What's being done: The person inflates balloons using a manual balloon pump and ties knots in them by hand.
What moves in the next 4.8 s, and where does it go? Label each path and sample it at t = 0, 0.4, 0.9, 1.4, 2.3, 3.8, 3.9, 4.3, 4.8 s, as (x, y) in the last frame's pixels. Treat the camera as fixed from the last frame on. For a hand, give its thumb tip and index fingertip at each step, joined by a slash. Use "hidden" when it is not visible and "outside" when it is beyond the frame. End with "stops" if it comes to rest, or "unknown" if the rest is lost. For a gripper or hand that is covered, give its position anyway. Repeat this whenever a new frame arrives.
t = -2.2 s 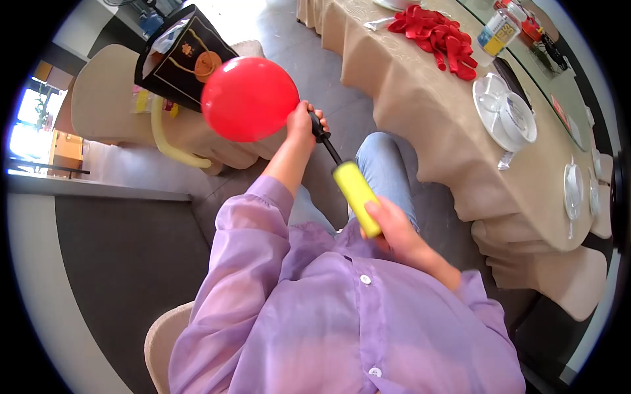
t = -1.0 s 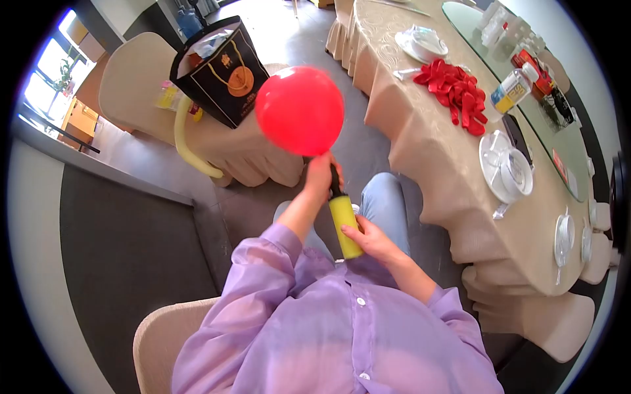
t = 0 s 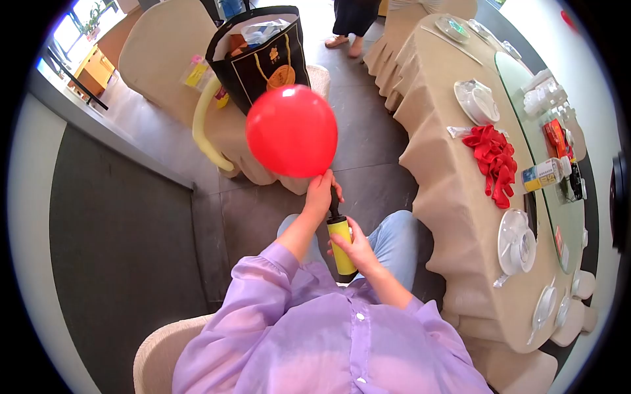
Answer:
inflated red balloon: (292, 131) (271, 160) (312, 150) (226, 219) (316, 167) (318, 293) (347, 281) (345, 281) (374, 258)
yellow and black balloon pump: (340, 239) (350, 259) (342, 252) (318, 166) (279, 129) stops
left hand: (330, 171)/(333, 181) (315, 174)/(318, 182) (324, 189)/(328, 200) (267, 222)/(277, 233) (310, 210)/(320, 222) (379, 297)/(386, 264) (381, 290)/(395, 274) (377, 282)/(380, 282) (365, 220)/(363, 216)
right hand: (334, 234)/(341, 218) (348, 272)/(351, 270) (331, 228)/(331, 232) (318, 144)/(319, 149) (311, 214)/(308, 223) (385, 288)/(391, 284) (380, 275)/(382, 278) (379, 261)/(378, 272) (376, 201)/(374, 210)

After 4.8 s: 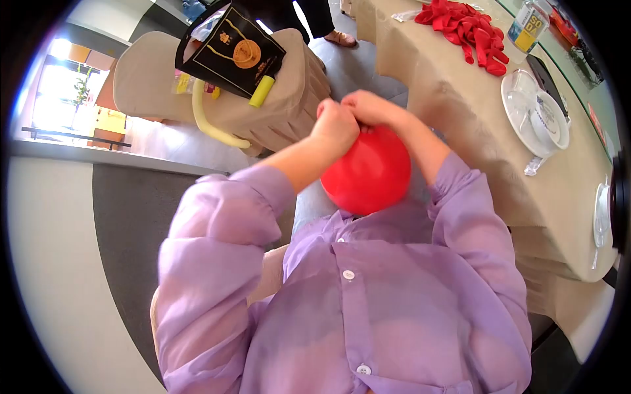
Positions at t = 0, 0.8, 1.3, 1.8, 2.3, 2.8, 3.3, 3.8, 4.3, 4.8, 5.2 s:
inflated red balloon: (366, 169) (293, 124) (279, 51) (292, 82) (298, 95) (314, 101) (331, 82) (342, 111) (364, 170) (360, 170) (340, 163)
left hand: (339, 131)/(338, 128) (299, 125)/(307, 136) (302, 105)/(314, 87) (326, 125)/(340, 110) (323, 136)/(343, 124) (302, 154)/(316, 148) (335, 138)/(337, 148) (334, 148)/(335, 155) (323, 144)/(324, 153) (323, 140)/(324, 149) (315, 125)/(312, 121)
right hand: (344, 110)/(347, 120) (316, 130)/(322, 144) (342, 112)/(345, 113) (343, 121)/(347, 119) (350, 127)/(356, 124) (355, 125)/(360, 125) (340, 143)/(344, 139) (342, 150)/(338, 130) (339, 159)/(335, 145) (334, 154)/(331, 145) (323, 130)/(321, 122)

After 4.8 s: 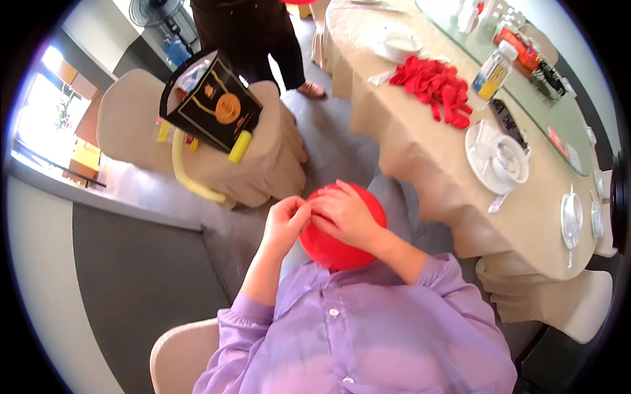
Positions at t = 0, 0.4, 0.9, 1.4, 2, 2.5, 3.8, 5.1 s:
inflated red balloon: (342, 229) (324, 225) (301, 166) outside outside stops
yellow and black balloon pump: (241, 146) (241, 146) (241, 146) (241, 146) (241, 146) (241, 146) (241, 146) (315, 187)
uninflated red balloon: hidden hidden hidden hidden hidden hidden (221, 214) (253, 205)
left hand: (310, 205)/(311, 213) (304, 193)/(300, 188) (269, 162)/(255, 141) (260, 219)/(263, 216) (282, 208)/(288, 206) (284, 211)/(289, 210) (224, 205)/(233, 197) (247, 199)/(259, 190)
right hand: (321, 217)/(317, 209) (312, 198)/(310, 190) (305, 98)/(302, 106) (410, 8)/(410, 9) (439, 26)/(438, 28) (438, 52)/(442, 50) (246, 161)/(242, 155) (322, 187)/(330, 167)

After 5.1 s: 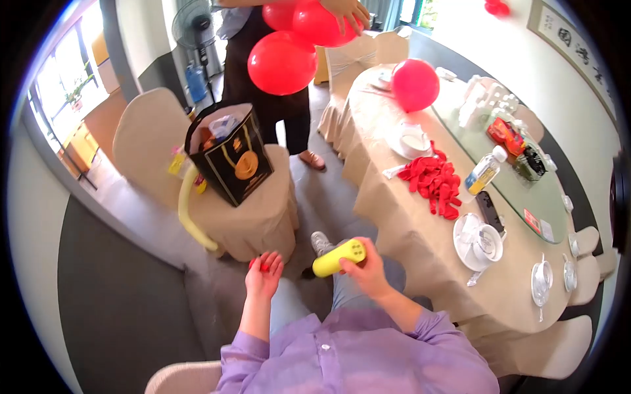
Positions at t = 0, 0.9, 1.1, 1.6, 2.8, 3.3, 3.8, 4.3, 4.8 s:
yellow and black balloon pump: (333, 260) (354, 283) (351, 284) (332, 283) (325, 302) (326, 304) (324, 308) stops
uninflated red balloon: (261, 264) (281, 252) (286, 252) (267, 251) (283, 244) (288, 252) (283, 258) (278, 256) (276, 259)
left hand: (258, 257)/(269, 251) (272, 242)/(288, 234) (277, 242)/(294, 236) (278, 246)/(291, 250) (276, 256)/(295, 256) (293, 261)/(299, 263) (290, 265)/(305, 265) (284, 263)/(301, 257) (288, 266)/(303, 265)
right hand: (343, 261)/(349, 245) (376, 304)/(393, 277) (367, 308)/(387, 283) (352, 312)/(366, 292) (335, 331)/(339, 311) stops

